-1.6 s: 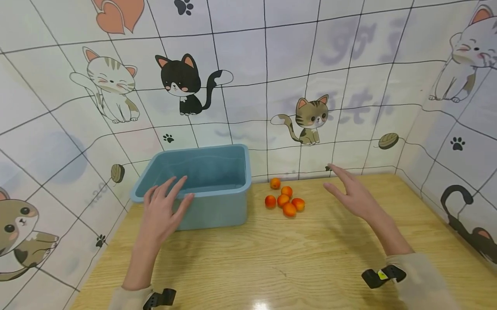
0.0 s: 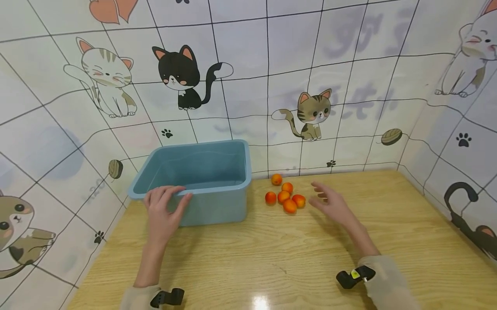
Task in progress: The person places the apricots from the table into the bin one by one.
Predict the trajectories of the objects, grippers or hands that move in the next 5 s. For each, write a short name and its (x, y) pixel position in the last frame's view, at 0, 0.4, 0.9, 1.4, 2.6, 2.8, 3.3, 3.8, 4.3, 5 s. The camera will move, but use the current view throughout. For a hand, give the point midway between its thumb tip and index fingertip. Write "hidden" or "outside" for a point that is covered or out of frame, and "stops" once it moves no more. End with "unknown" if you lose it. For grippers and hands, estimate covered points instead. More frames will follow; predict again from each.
red-orange apricot: (299, 201) (299, 201) (299, 200) (299, 200) (292, 182) (287, 179) (272, 175) (257, 172) (244, 172) (238, 176)
right hand: (314, 192) (309, 196) (301, 200) (301, 200) (294, 183) (288, 180) (275, 176) (260, 174) (246, 174) (242, 176)

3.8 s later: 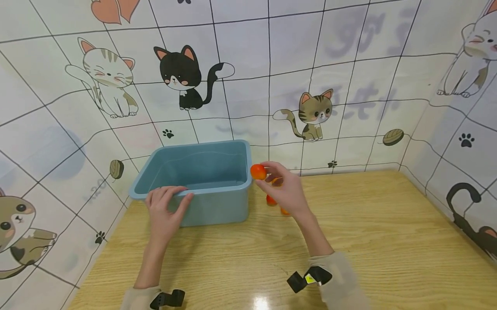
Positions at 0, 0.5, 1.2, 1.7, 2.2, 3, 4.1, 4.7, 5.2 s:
red-orange apricot: (259, 172) (245, 172) (239, 176) hidden hidden (228, 181) stops
right hand: (261, 174) (248, 174) (243, 176) (244, 177) (250, 179) (271, 181) (289, 193) (291, 202) (287, 208)

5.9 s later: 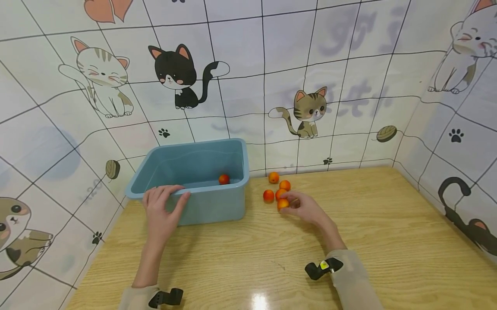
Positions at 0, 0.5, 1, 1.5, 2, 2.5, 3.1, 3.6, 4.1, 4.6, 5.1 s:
orange apricot: (283, 205) (282, 199) (282, 186) (276, 177) (265, 174) (255, 174) (246, 171) (236, 171) (236, 175) stops
right hand: (284, 206) (283, 199) (284, 185) (278, 177) (268, 176) (259, 175) (247, 172) (238, 172) (238, 173) (240, 174) (252, 169)

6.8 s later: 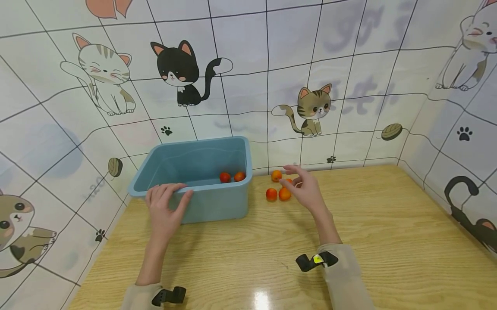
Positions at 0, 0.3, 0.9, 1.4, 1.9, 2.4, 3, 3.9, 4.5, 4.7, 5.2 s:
orange apricot: (285, 195) (285, 195) (285, 195) (285, 195) (285, 196) (286, 187) (283, 175) (260, 165) (246, 168) (243, 170) hidden
right hand: (284, 175) (285, 181) (286, 189) (284, 194) (285, 196) (286, 187) (283, 175) (262, 166) (247, 170) stops

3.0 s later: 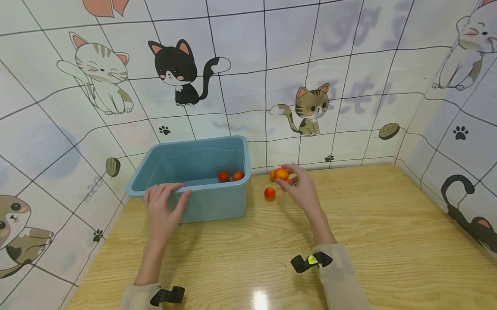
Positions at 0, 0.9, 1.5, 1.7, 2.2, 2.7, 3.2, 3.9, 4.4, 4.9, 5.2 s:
orange apricot: (281, 174) (259, 164) (244, 167) (242, 169) hidden hidden hidden hidden hidden hidden hidden
right hand: (282, 174) (260, 165) (246, 169) (243, 170) (243, 171) (243, 171) (251, 170) (263, 172) (270, 179) (271, 188) (271, 191)

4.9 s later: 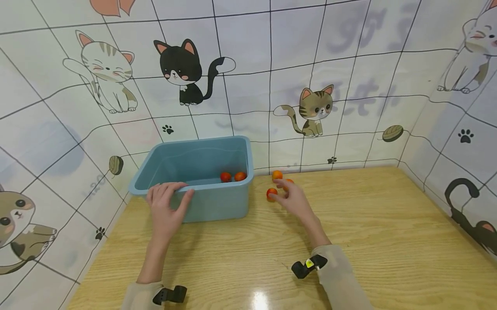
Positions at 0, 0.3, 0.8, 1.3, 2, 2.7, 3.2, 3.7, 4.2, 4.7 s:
red-orange apricot: (272, 195) (272, 194) (271, 194) (271, 193) (272, 167) (258, 162) (243, 168) hidden hidden hidden
right hand: (274, 188) (273, 191) (273, 194) (275, 192) (275, 167) (261, 163) (247, 169) (245, 170) (245, 172) (254, 172)

